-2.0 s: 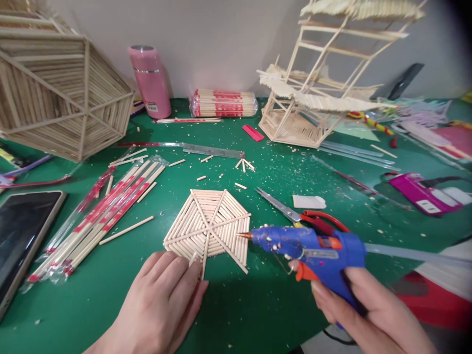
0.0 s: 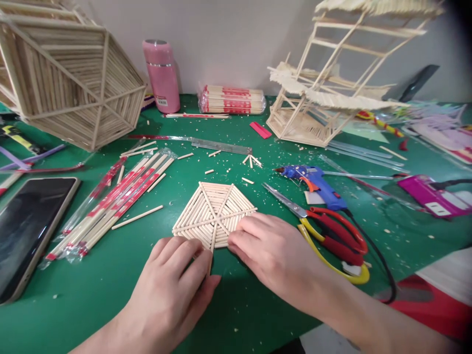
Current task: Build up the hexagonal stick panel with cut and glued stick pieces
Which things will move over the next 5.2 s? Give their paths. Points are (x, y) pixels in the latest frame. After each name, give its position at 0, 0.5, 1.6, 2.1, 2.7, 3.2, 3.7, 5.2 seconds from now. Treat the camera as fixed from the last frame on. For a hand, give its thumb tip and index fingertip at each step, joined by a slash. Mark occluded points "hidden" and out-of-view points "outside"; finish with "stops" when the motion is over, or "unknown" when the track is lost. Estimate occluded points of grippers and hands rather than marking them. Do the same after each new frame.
left hand: (210, 269)/(217, 260) (209, 271)/(216, 261) (210, 271)/(221, 250) (213, 267)/(220, 250) (210, 268)/(219, 246) (212, 266)/(221, 250) (210, 271)/(218, 245) (222, 265)/(228, 249)
right hand: (234, 241)/(237, 252) (235, 241)/(242, 257) (241, 246)/(234, 241) (241, 246)/(237, 242) (238, 244)/(236, 241) (238, 244)/(237, 242) (257, 227)/(250, 222) (261, 219)/(257, 200)

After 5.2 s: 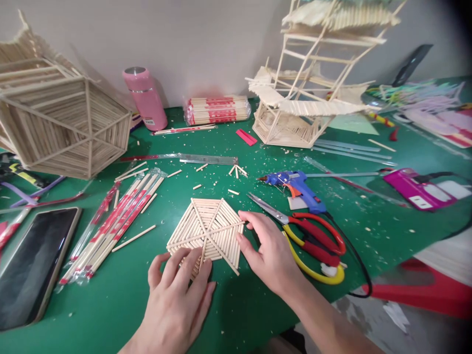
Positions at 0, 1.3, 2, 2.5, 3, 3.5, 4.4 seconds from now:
long wooden stick: (134, 238) (134, 238) (134, 238) (134, 238) (134, 238) (137, 238) (186, 266)
left hand: (208, 278)/(213, 262) (215, 278)/(216, 261) (215, 280)/(216, 261) (216, 280)/(220, 259) (206, 279)/(210, 260) (124, 233)/(133, 239) (198, 268)/(201, 280)
right hand: (242, 232)/(239, 214) (240, 231)/(239, 214) (241, 232)/(239, 215) (241, 232)/(238, 215) (261, 226)/(257, 212) (271, 226)/(262, 213) (280, 220)/(269, 207)

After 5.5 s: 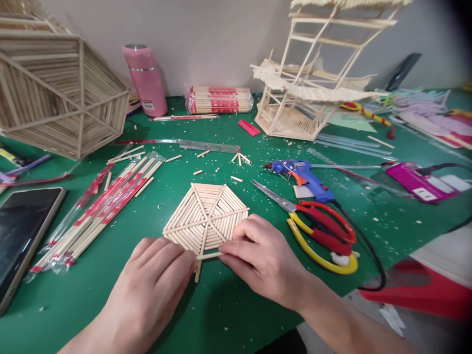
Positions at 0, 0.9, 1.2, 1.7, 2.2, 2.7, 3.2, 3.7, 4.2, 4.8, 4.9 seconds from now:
long wooden stick: (198, 258) (202, 254) (203, 254) stops
left hand: (192, 263)/(199, 266) (190, 263)/(199, 262) (194, 261)/(200, 261) (196, 261)/(202, 260) stops
right hand: (224, 254)/(220, 254) (237, 235)/(230, 238) (235, 239)/(228, 241) (231, 245)/(228, 251) (234, 249)/(230, 245) (238, 250)/(235, 242) (235, 248)/(233, 242) (234, 248)/(229, 246) (226, 254)/(217, 257) (225, 253)/(213, 255) (225, 253)/(212, 253)

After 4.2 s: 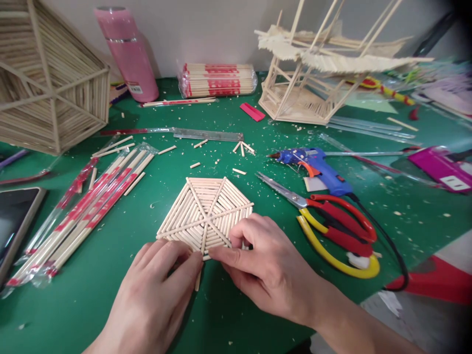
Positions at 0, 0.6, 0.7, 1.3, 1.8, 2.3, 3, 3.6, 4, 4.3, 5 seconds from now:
left hand: (193, 270)/(205, 262) (193, 269)/(203, 265) (193, 268)/(203, 264) (193, 265)/(205, 264) (189, 265)/(203, 268) (191, 265)/(203, 271) (193, 267)/(200, 271) (195, 266)/(205, 264) (196, 267)/(203, 268) (197, 270)/(205, 264) (199, 268)/(205, 263)
right hand: (228, 260)/(218, 264) (227, 259)/(213, 261) (227, 259)/(212, 259) (225, 264)/(214, 265) (223, 263)/(210, 264) (223, 261)/(208, 260) (236, 243)/(226, 244) (226, 259)/(220, 266) stops

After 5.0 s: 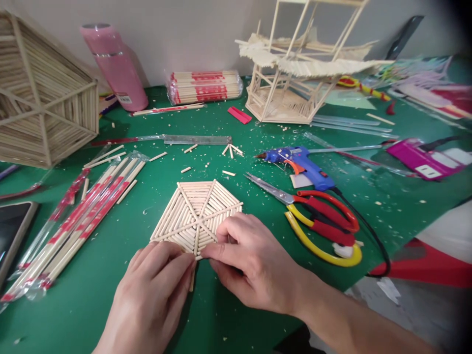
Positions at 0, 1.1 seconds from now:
long wooden stick: (198, 258) (176, 237)
left hand: (192, 269)/(198, 263) (168, 243)/(176, 252)
right hand: (215, 258)/(211, 265) (339, 205)/(334, 190)

